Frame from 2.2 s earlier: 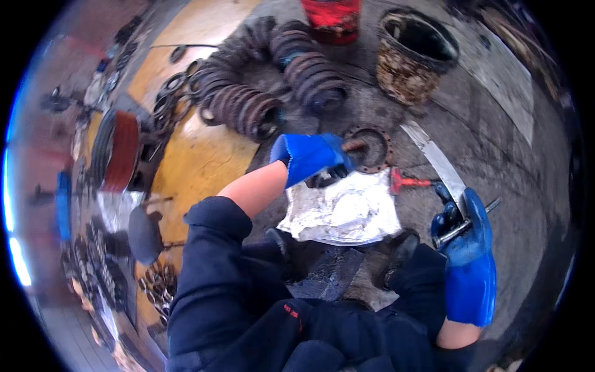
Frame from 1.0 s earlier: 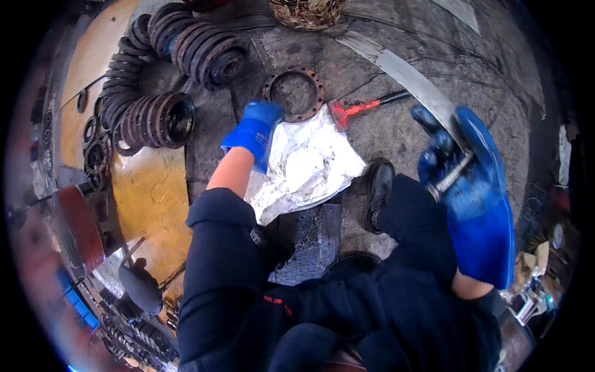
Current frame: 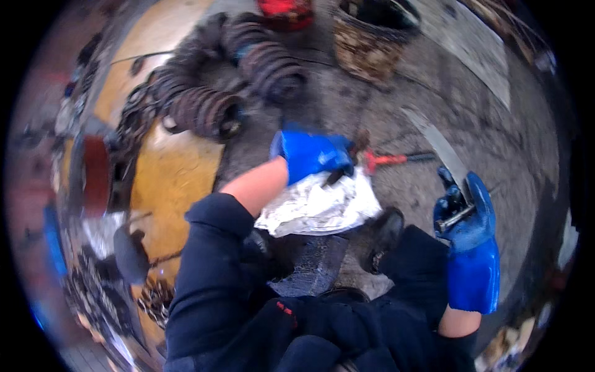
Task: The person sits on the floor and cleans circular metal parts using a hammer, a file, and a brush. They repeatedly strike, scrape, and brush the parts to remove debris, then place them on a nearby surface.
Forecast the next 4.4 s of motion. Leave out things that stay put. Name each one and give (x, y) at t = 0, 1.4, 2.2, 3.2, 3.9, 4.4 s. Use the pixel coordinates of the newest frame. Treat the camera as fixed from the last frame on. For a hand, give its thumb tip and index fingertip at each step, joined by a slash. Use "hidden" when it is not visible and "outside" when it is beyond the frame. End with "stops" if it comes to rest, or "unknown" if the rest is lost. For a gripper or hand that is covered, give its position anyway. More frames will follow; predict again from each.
white stained sack: (321, 205) (321, 205) (321, 205) (315, 197) (315, 198) (289, 147)
flat metal scraper blade: (439, 147) (391, 151) (365, 161) (355, 194) (358, 195) (327, 128)
steel punch rod: (460, 217) (407, 171) (391, 157) (348, 153) (349, 161) hidden
left hand: (352, 159)/(350, 154) (271, 212)/(264, 204) (231, 169)/(222, 156) (269, 178)/(263, 160) (276, 180)/(273, 176) (248, 145)/(245, 141)
right hand: (473, 174)/(454, 169) (413, 146)/(396, 148) (369, 159)/(367, 172) (350, 164)/(349, 141) (350, 168)/(353, 158) (313, 98)/(311, 91)

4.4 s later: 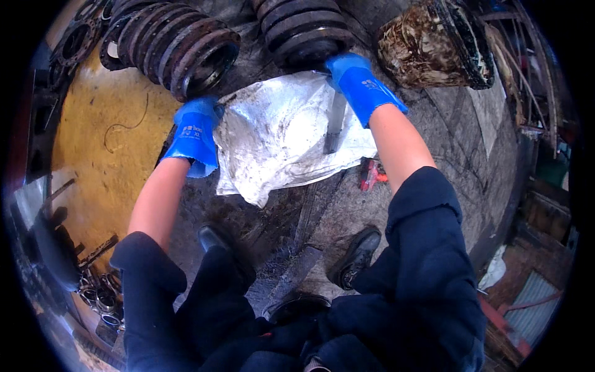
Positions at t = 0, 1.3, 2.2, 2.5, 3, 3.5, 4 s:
red hammer: (377, 176) (377, 176) (397, 147) (385, 123) stops
left hand: (220, 110)/(214, 101) (254, 173)/(262, 160) (266, 163)/(262, 157) (282, 176)/(270, 174) (323, 294)/(321, 280) (218, 334)/(196, 302) (127, 184)/(117, 152)
right hand: (331, 76)/(330, 65) (389, 135)/(389, 132) (394, 154)/(402, 146) (330, 216)/(333, 206) (292, 283)/(289, 277) (283, 287)/(285, 286) (290, 273)/(294, 272)

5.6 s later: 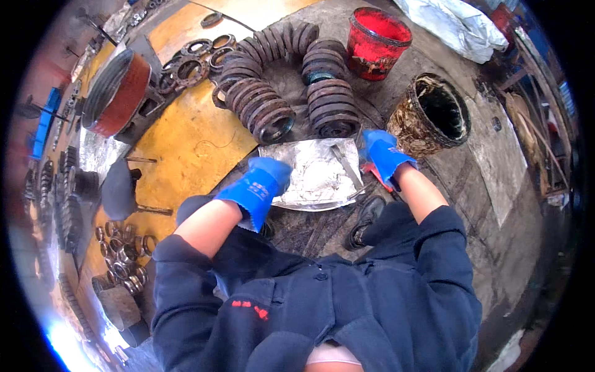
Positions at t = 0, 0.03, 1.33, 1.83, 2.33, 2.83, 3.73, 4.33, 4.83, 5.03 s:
small round bearing hub: (337, 129) (337, 129) (337, 129) (337, 129) (337, 129) (337, 129) (340, 166) (337, 154) (337, 187) (302, 169)
dark outer bearing ring: (335, 123) (335, 123) (337, 132) (333, 143) (230, 86) hidden hidden hidden hidden hidden
left hand: (288, 180)/(285, 175) (289, 184)/(288, 180) (290, 173)/(291, 171) (291, 178)/(293, 177) (297, 169)/(297, 171) (264, 138)/(261, 132) (282, 165)/(283, 151) (285, 159)/(286, 154) (276, 149)/(276, 145) (273, 147)/(272, 141)
right hand: (363, 153)/(367, 141) (364, 150)/(369, 138) (356, 131)/(357, 127) (349, 153)/(352, 147) (233, 86)/(244, 76) (286, 84)/(288, 70) (339, 173)/(341, 166) (334, 158)/(334, 156) (310, 165)/(312, 167) (302, 179)/(303, 181)

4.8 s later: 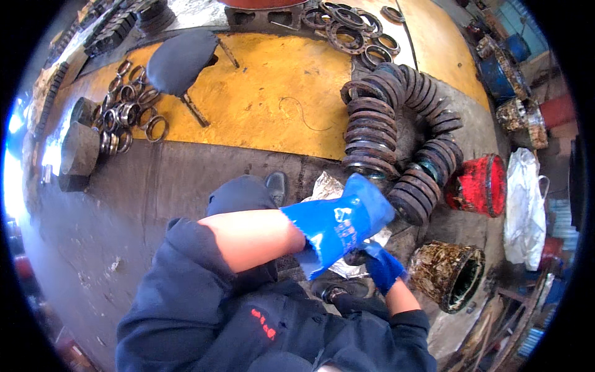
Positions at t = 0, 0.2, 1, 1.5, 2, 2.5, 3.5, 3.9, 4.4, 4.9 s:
small round bearing hub: (354, 256) (348, 218) (311, 67) (272, 47) stops
thick dark bearing disc: (407, 207) (407, 207) (407, 207) (407, 207) (407, 207) (407, 207) (402, 205) (393, 214) (388, 218) (398, 216)
left hand: (374, 219)/(376, 215) (374, 216)/(378, 210) (380, 132)/(378, 122) (383, 163)/(381, 153) (388, 200)/(387, 190) (361, 200)/(362, 193) (360, 230)/(361, 225) (363, 232)/(369, 224) (362, 234)/(367, 224) (384, 222)/(387, 203)
right hand: (358, 226)/(355, 224) (342, 230)/(339, 228) (372, 81)/(370, 81) (348, 235)/(347, 229) (363, 254)/(360, 246) (355, 249)/(351, 242) (413, 213)/(417, 208) (392, 229)/(399, 221) (389, 235)/(394, 228) (399, 224)/(407, 220)

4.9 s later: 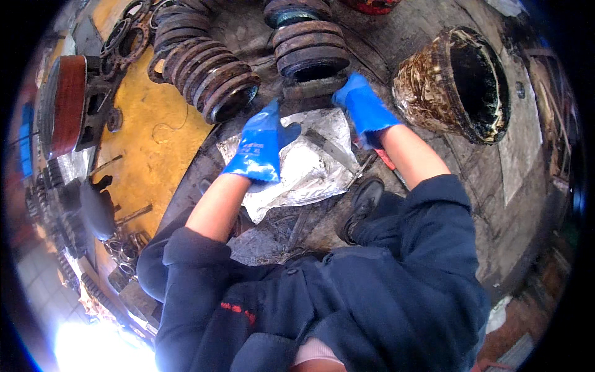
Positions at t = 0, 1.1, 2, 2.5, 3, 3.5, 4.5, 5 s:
white stained sack: (302, 166) (286, 162) (287, 143) (295, 127) stops
red hammer: (386, 160) (386, 160) (386, 160) (386, 160) (386, 160) (386, 160) (376, 146) (368, 132)
thick dark bearing disc: (313, 95) (308, 79) (310, 80) (311, 79) (303, 105) (280, 113) (265, 158) (284, 152)
small greasy bearing hub: hidden hidden hidden hidden (302, 101) (290, 121) (267, 159) hidden
left hand: (295, 124)/(281, 102) (243, 159)/(239, 157) (234, 155)/(233, 153) (245, 134)/(234, 127) (278, 161)/(270, 130) (272, 151)/(266, 129) (257, 152)/(249, 143) (287, 153)/(262, 136)
right hand: (333, 95)/(341, 79) (337, 61)/(334, 62) (333, 63)/(332, 65) (327, 77)/(327, 71) (313, 113)/(320, 109) (285, 140)/(306, 123) (384, 155)/(385, 153) (365, 139)/(372, 136)

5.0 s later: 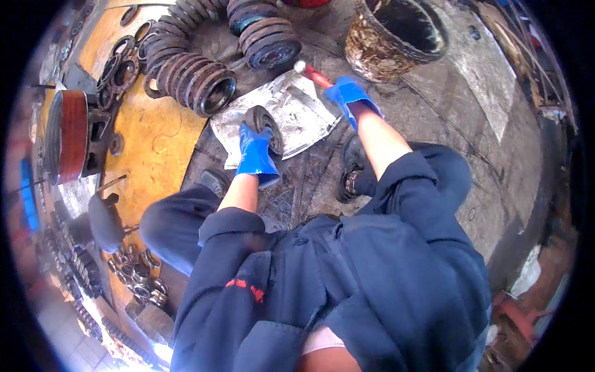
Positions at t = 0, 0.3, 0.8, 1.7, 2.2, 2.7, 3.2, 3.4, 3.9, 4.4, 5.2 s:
red hammer: (321, 80) (318, 107) (291, 144) (316, 139) stops
thick dark bearing disc: (265, 130) (263, 131) (260, 132) (265, 128) (264, 132) (270, 118) (274, 118) (269, 120) (274, 122) (270, 115) (268, 121)
small greasy bearing hub: hidden hidden hidden hidden hidden (247, 130) (251, 127) (249, 128) (131, 115) (91, 102) (91, 102)
left hand: (267, 130)/(244, 123) (271, 130)/(252, 123) (254, 117)/(256, 115) (250, 113)/(258, 111) (239, 120)/(254, 119) (256, 134)/(258, 131) (265, 132)/(256, 125) (262, 132)/(259, 128) (142, 119)/(140, 113) (137, 124)/(131, 113) (148, 119)/(139, 111)
right hand: (325, 93)/(333, 92) (313, 108)/(306, 117) (288, 147)/(294, 160) (309, 145)/(314, 157) (261, 145)/(267, 127) (265, 137)/(278, 128) (266, 137)/(274, 128) (266, 134)/(268, 126) (272, 132)/(274, 124) (263, 133)/(267, 128) (265, 134)/(275, 129)

